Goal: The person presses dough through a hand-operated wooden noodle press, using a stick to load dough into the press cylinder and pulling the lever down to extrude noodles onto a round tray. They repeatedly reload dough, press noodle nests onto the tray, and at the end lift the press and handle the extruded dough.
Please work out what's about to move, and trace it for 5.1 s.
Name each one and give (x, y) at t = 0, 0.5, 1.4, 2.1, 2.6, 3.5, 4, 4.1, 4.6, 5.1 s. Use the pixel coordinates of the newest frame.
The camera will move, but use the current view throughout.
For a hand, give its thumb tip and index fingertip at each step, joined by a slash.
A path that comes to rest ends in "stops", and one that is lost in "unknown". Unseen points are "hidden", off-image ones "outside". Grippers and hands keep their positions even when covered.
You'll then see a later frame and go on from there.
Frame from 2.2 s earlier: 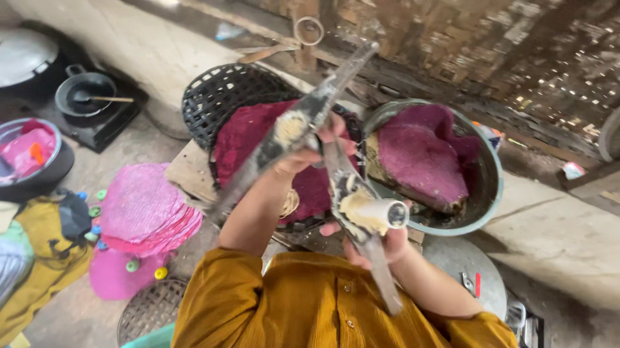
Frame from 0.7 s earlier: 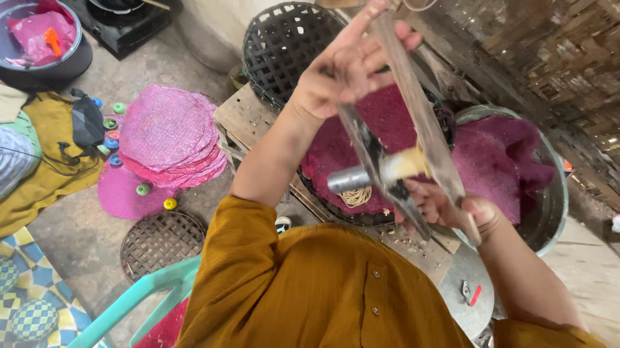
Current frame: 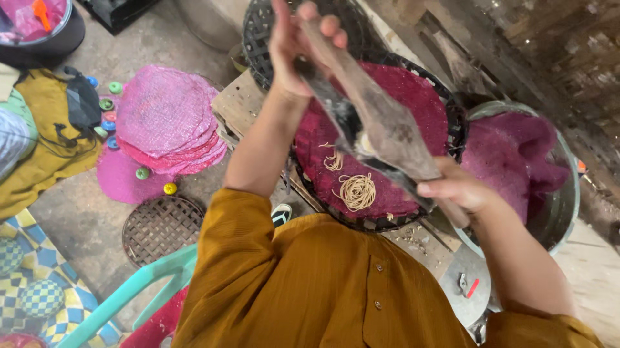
dark press handle with metal cylinder: (356, 145) (331, 142) (334, 146) (276, 137) (290, 148) (292, 142) (302, 151) (305, 153) (358, 137) (372, 154)
wooden press handle with white plunger: (389, 130) (366, 145) (371, 157) (250, 110) (265, 107) (266, 106) (278, 104) (282, 102) (393, 124) (406, 138)
loose nest of noodle strands: (332, 159) (332, 159) (332, 159) (323, 154) (316, 174) (367, 151) (405, 216) (436, 215) hidden hidden
left hand: (275, 8)/(307, 20) (237, 6)/(271, 30) (339, 134)/(350, 136) (285, 68)/(276, 67) (299, 140)/(297, 114) (301, 141)/(302, 117) (314, 149)/(312, 123) (315, 152)/(314, 124) (368, 148)/(362, 125) (292, 4)/outside
right hand: (423, 192)/(403, 177) (397, 213)/(381, 178) (398, 219)/(391, 176) (317, 165)/(329, 120) (336, 187)/(320, 176) (370, 160)/(362, 147) (408, 222)/(396, 201) (441, 223)/(431, 201) (445, 188)/(396, 177) (442, 174)/(403, 186)

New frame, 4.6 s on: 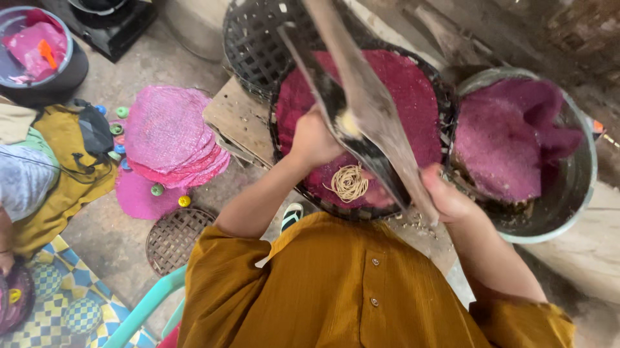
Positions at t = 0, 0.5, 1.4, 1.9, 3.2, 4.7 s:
dark press handle with metal cylinder: (343, 128) (352, 144) (327, 138) (323, 153) (290, 87) (361, 83)
wooden press handle with white plunger: (373, 111) (384, 124) (362, 130) (357, 148) (319, 85) (384, 79)
left hand: (355, 138)/(346, 116) (244, 7)/outside (205, 38)/outside (217, 58)/(267, 23) outside (351, 105)/(363, 60)
right hand: (431, 171)/(385, 165) (429, 156)/(394, 172) (412, 164)/(405, 176) (402, 180)/(393, 177) (366, 116)/(366, 124) (410, 129)/(397, 136)

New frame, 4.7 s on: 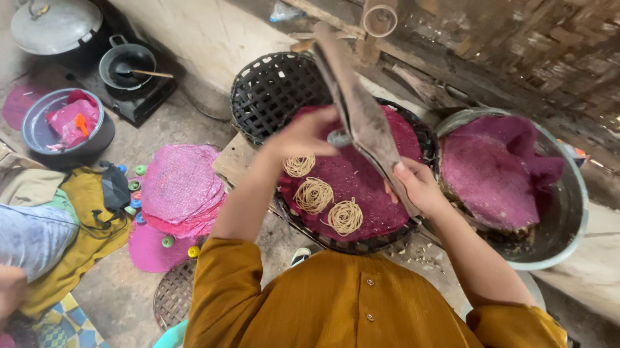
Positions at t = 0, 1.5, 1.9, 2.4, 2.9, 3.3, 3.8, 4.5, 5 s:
dark press handle with metal cylinder: (349, 130) (425, 181) (408, 207) (383, 227) (386, 228) (391, 220) (387, 233) (396, 225) (383, 229)
wooden press handle with white plunger: (368, 126) (507, 201) (477, 207) (453, 229) (455, 234) (462, 229) (444, 238) (441, 237) (430, 239)
wooden dough stick: hidden hidden (434, 205) (457, 224) hidden hidden hidden (472, 228) (474, 241)
left hand: (340, 148)/(347, 112) (452, 202)/(456, 179) (436, 219)/(437, 200) (412, 239)/(418, 220) (413, 240)/(419, 217) (420, 236)/(427, 218) (410, 247)/(416, 227) (406, 211)/(410, 203) (385, 200)/(400, 205)
right hand: (396, 166)/(386, 174) (455, 221)/(448, 210) (454, 222)/(451, 210) (479, 242)/(477, 234) (468, 208)/(467, 208) (458, 209)/(459, 204) (477, 233)/(473, 231) (484, 235)/(484, 237) (482, 247)/(477, 247)

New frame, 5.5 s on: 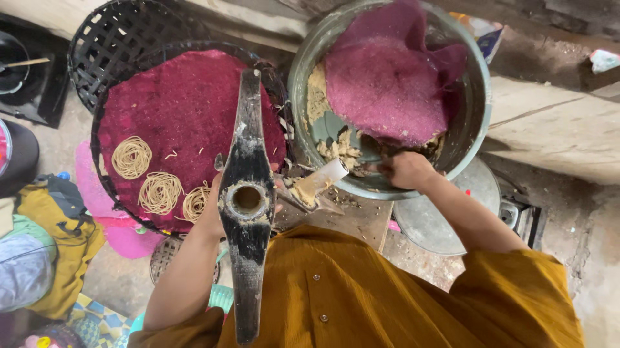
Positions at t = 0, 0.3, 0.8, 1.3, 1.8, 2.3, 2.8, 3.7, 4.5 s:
dark press handle with metal cylinder: (247, 199) (246, 197) (241, 196) (283, 157) (332, 142) (313, 119) (327, 131) (309, 124) (316, 123)
wooden press handle with white plunger: (306, 191) (304, 190) (301, 190) (309, 179) (344, 170) (332, 154) (342, 161) (330, 158) (336, 152)
wooden dough stick: (373, 168) (394, 149) (368, 161) (436, 142) (434, 108) (472, 104) (410, 121) (466, 94) (449, 114)
scooped lump of dough: (341, 150) (348, 147) (335, 151) (375, 125) (351, 130) (318, 94) (333, 120) (315, 107) (316, 115)
left hand: (247, 184)/(265, 165) (263, 208)/(269, 167) (237, 176)/(260, 160) (297, 175)/(292, 145) (336, 147)/(331, 128) (319, 117)/(318, 97) (323, 129)/(318, 118) (311, 120)/(308, 112) (312, 119)/(308, 110)
right hand: (383, 170)/(383, 168) (397, 155)/(404, 153) (373, 168)/(372, 165) (461, 162)/(442, 143) (457, 114)/(441, 83) (465, 112)/(488, 93) (377, 139)/(361, 120) (438, 106)/(460, 91) (440, 124)/(462, 103)

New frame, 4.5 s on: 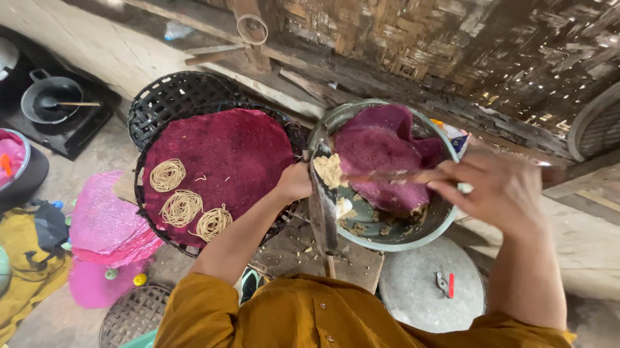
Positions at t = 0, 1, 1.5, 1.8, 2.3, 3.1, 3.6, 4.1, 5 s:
dark press handle with metal cylinder: (323, 184) (338, 180) (336, 182) (331, 179) (318, 182) (289, 193) (309, 197) (293, 191) (259, 221)
wooden press handle with white plunger: (336, 211) (354, 215) (351, 214) (347, 215) (339, 214) (350, 213) (382, 205) (310, 194) (306, 186)
wooden dough stick: (431, 176) (377, 200) (387, 182) (378, 210) (376, 210) (362, 220) (350, 228) stops
scooped lump of dough: (328, 170) (346, 167) (341, 169) (336, 171) (325, 167) (289, 193) (310, 199) hidden hidden
left hand: (320, 179)/(318, 173) (340, 180)/(340, 168) (336, 182)/(334, 168) (327, 178)/(322, 163) (329, 179)/(324, 172) (305, 209)/(320, 171) (305, 204)/(313, 182) (290, 202)/(294, 187) (216, 136)/(245, 63)
right hand: (424, 180)/(440, 169) (378, 207)/(374, 196) (398, 203)/(404, 192) (380, 217)/(383, 203) (389, 222)/(393, 213) (374, 234)/(327, 213) (375, 225)/(390, 187) (290, 235)/(331, 183) (355, 250)/(304, 234)

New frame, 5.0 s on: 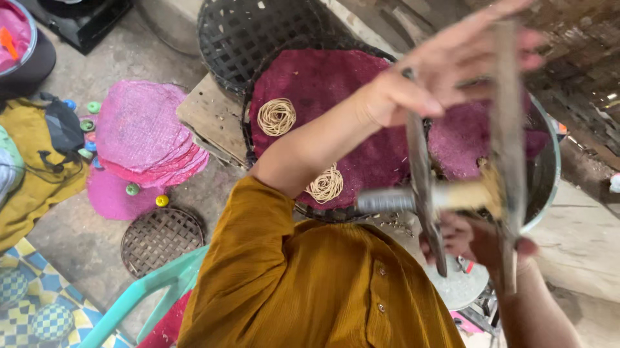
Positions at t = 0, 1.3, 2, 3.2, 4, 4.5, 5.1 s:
dark press handle with metal cylinder: (419, 198) (373, 167) (378, 169) (292, 117) (298, 125) (275, 128) (313, 140)
wooden press handle with white plunger: (506, 179) (411, 173) (417, 190) (271, 79) (276, 88) (246, 95) (290, 102)
loose nest of noodle strands: hidden (353, 172) (353, 172) (340, 163) (331, 139) (310, 150) (373, 168)
left hand: (436, 103)/(505, 15) (316, 21)/(348, 52) (370, 161)/(370, 168) (292, 102)/(323, 105) (298, 120)/(320, 119) (302, 135)/(304, 118) (333, 153)/(340, 131)
right hand: (525, 250)/(425, 211) (438, 237)/(418, 210) (436, 250)/(424, 215) (346, 162)/(344, 148) (336, 146)/(332, 136) (321, 156)/(315, 150) (381, 174)/(378, 166)

